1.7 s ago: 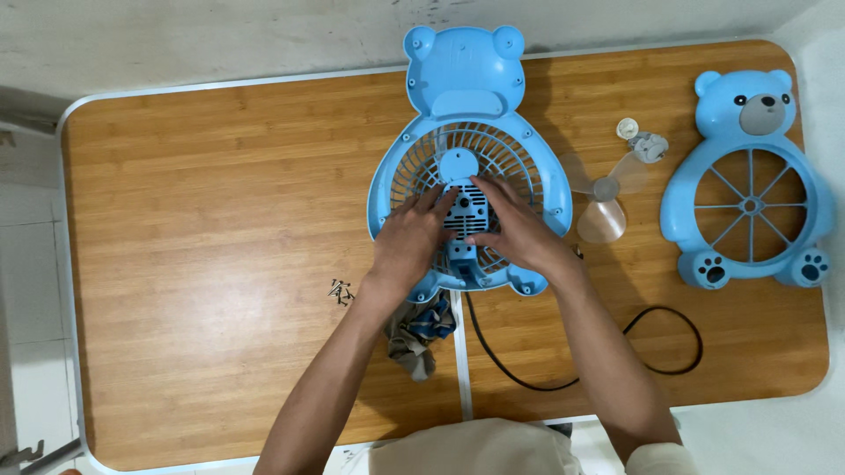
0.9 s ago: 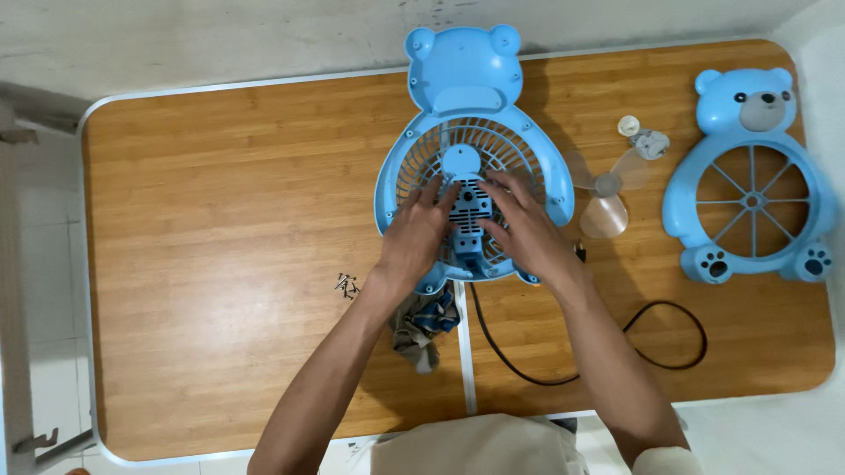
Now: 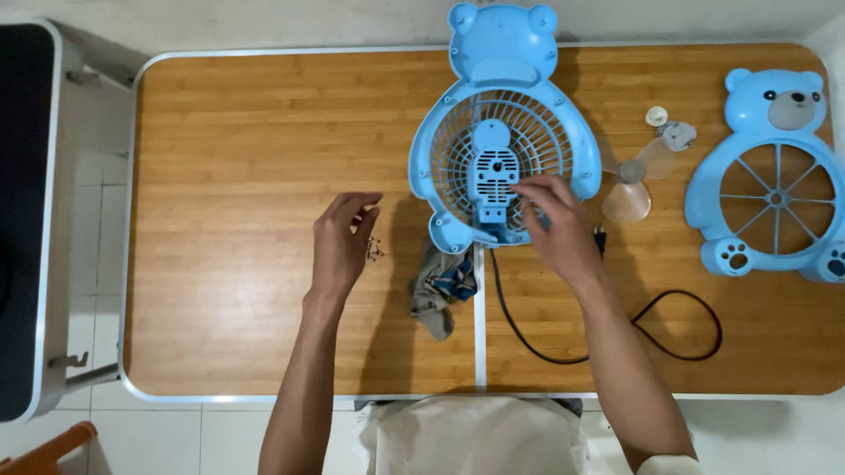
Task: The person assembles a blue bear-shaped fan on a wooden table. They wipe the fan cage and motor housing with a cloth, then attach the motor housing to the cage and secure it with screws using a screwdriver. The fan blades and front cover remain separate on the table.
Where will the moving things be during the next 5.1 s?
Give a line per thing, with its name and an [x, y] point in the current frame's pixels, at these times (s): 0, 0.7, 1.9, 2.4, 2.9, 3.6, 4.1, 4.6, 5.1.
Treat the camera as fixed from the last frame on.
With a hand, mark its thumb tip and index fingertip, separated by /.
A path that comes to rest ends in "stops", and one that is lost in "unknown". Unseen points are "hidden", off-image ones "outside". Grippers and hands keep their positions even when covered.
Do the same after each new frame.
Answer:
orange and black screwdriver: hidden [556, 253] [556, 253] [556, 253] [569, 254] [645, 200] [601, 178] stops
small dark screw: hidden hidden [432, 204] [502, 167] [503, 167] [492, 165] hidden hidden hidden
left hand: [374, 210]/[378, 196] [365, 238]/[367, 227] [431, 211]/[432, 201] [494, 174]/[495, 161] [492, 174]/[494, 156] [485, 170]/[492, 154] [486, 163]/[492, 154] [488, 167]/[490, 160] [482, 172]/[489, 167]
right hand: [524, 205]/[513, 188] [577, 210]/[570, 201] [614, 219]/[626, 208] [606, 205]/[616, 195] [547, 248]/[573, 235] [626, 224]/[641, 210] [590, 203]/[598, 188] [584, 205]/[589, 190] [583, 205]/[590, 189]

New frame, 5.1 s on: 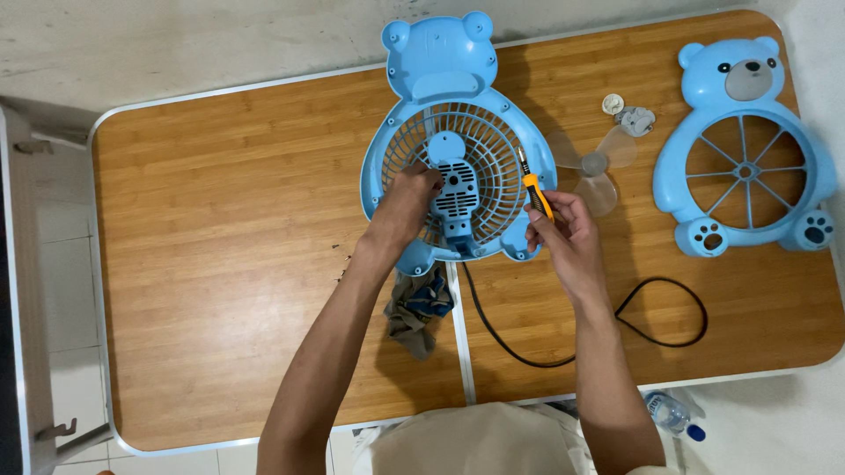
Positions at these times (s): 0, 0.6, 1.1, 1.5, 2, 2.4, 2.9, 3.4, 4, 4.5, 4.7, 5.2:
orange and black screwdriver: [533, 189] [515, 192] [498, 163] [465, 170] [442, 197] [472, 171] [445, 158] [433, 167] [423, 169] [417, 170] stops
left hand: [434, 191]/[440, 185] [435, 192]/[439, 188] [423, 188]/[437, 175] [428, 224]/[437, 190] [427, 225]/[433, 189] [430, 228]/[435, 190] [442, 230]/[439, 193] [446, 230]/[441, 192] [448, 230]/[441, 194] [448, 230]/[443, 194] [448, 231]/[443, 194] [438, 228]/[444, 196]
right hand: [534, 213]/[540, 195] [524, 211]/[525, 192] [522, 142]/[516, 146] [454, 181]/[459, 168] [450, 213]/[436, 187] [468, 153]/[475, 160] [440, 172]/[451, 159] [434, 184]/[441, 163] [431, 187]/[430, 170] [433, 184]/[431, 163] [448, 178]/[429, 165] [430, 189]/[442, 164]

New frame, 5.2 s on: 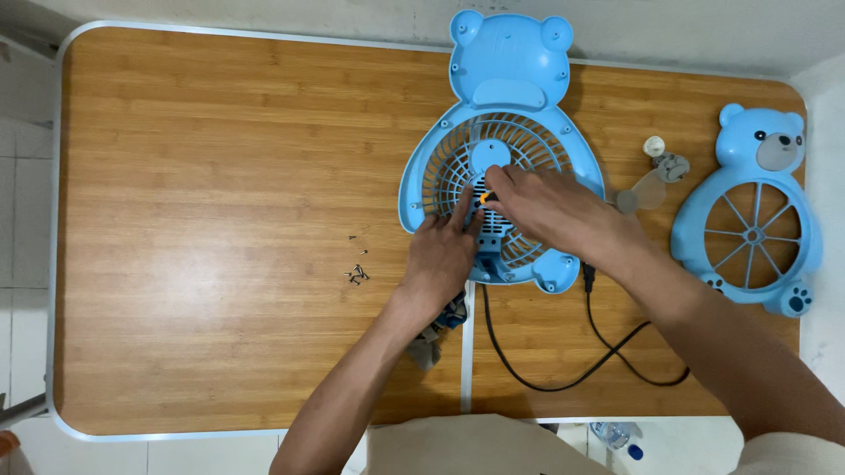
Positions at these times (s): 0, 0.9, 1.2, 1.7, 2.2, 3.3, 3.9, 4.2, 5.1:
orange and black screwdriver: [488, 198] [491, 197] [491, 198] [491, 199] [480, 207] [481, 216] [483, 210] [476, 207] [474, 215]
left hand: [467, 245]/[478, 212] [468, 245]/[476, 211] [468, 244]/[476, 211] [465, 243]/[475, 211] [462, 242]/[470, 217] [415, 234]/[421, 182] [417, 235]/[428, 188] [417, 235]/[430, 192] [464, 233]/[471, 215]
right hand: [486, 211]/[503, 187] [488, 210]/[510, 189] [488, 212]/[511, 196] [486, 211]/[510, 193] [480, 215]/[484, 196] [478, 225]/[492, 209] [477, 221]/[500, 202] [470, 217]/[493, 203] [496, 221]/[492, 209]

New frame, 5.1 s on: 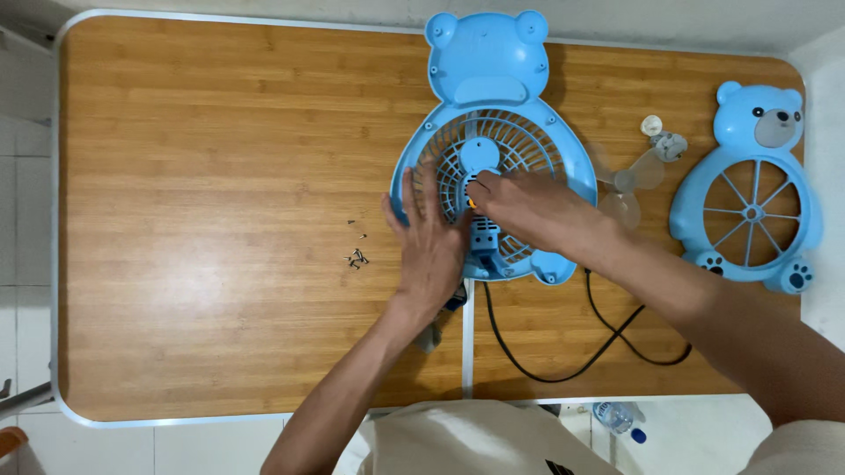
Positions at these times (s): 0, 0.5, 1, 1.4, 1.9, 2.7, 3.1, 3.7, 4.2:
orange and black screwdriver: [471, 203] [473, 200] [474, 196] [473, 197] [473, 198] [479, 200] [473, 194] [473, 184] [470, 193]
left hand: [462, 222]/[469, 203] [471, 240]/[480, 214] [462, 238]/[477, 211] [457, 242]/[472, 213] [456, 242]/[474, 214] [456, 238]/[479, 209] [457, 240]/[476, 205] [453, 244]/[476, 204] [450, 247]/[476, 209]
right hand: [494, 210]/[490, 197] [495, 205]/[482, 185] [477, 205]/[493, 193] [481, 211]/[475, 195] [481, 214]/[481, 192] [495, 203]/[491, 183] [472, 205]/[481, 188] [490, 204]/[479, 189] [476, 207]/[479, 189]

